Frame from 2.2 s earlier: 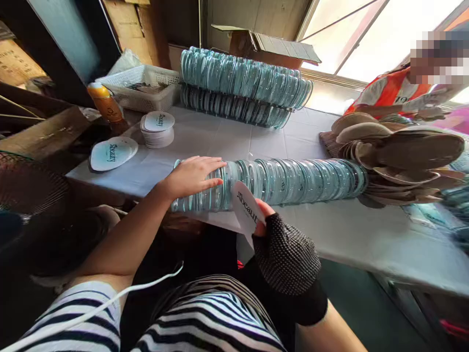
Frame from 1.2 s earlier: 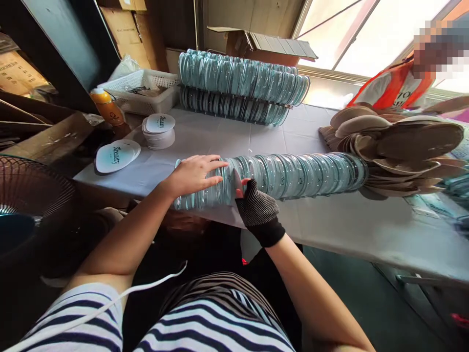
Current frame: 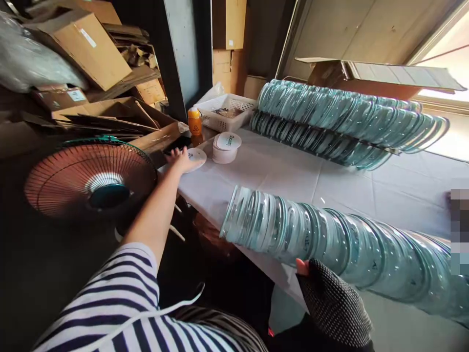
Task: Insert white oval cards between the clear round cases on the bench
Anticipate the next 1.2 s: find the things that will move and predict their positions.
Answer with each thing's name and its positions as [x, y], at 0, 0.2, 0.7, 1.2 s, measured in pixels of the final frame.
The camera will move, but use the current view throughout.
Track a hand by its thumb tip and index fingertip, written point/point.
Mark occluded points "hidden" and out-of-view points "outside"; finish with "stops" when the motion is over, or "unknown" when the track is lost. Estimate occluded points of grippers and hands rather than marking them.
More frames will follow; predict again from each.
small bunch of white oval cards: [193, 157] [192, 156] [196, 149] [202, 136]
left hand: [204, 161]/[188, 146] [198, 168]/[177, 152] unknown
right hand: [298, 265]/[297, 265] [298, 263]/[296, 260] [299, 270]/[291, 262] [305, 269]/[298, 253]

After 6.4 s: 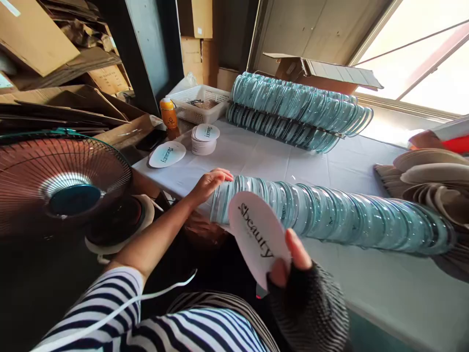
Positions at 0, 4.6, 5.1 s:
left hand: [224, 174]/[232, 181] outside outside

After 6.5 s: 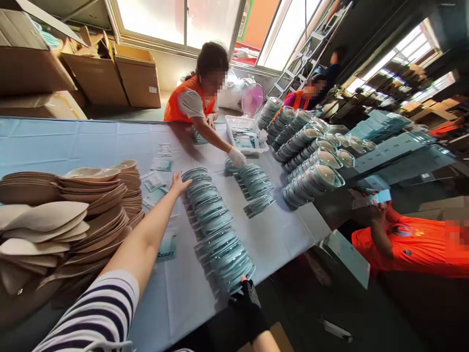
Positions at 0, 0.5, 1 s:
short stack of clear round cases: [226, 260] [234, 248] hidden

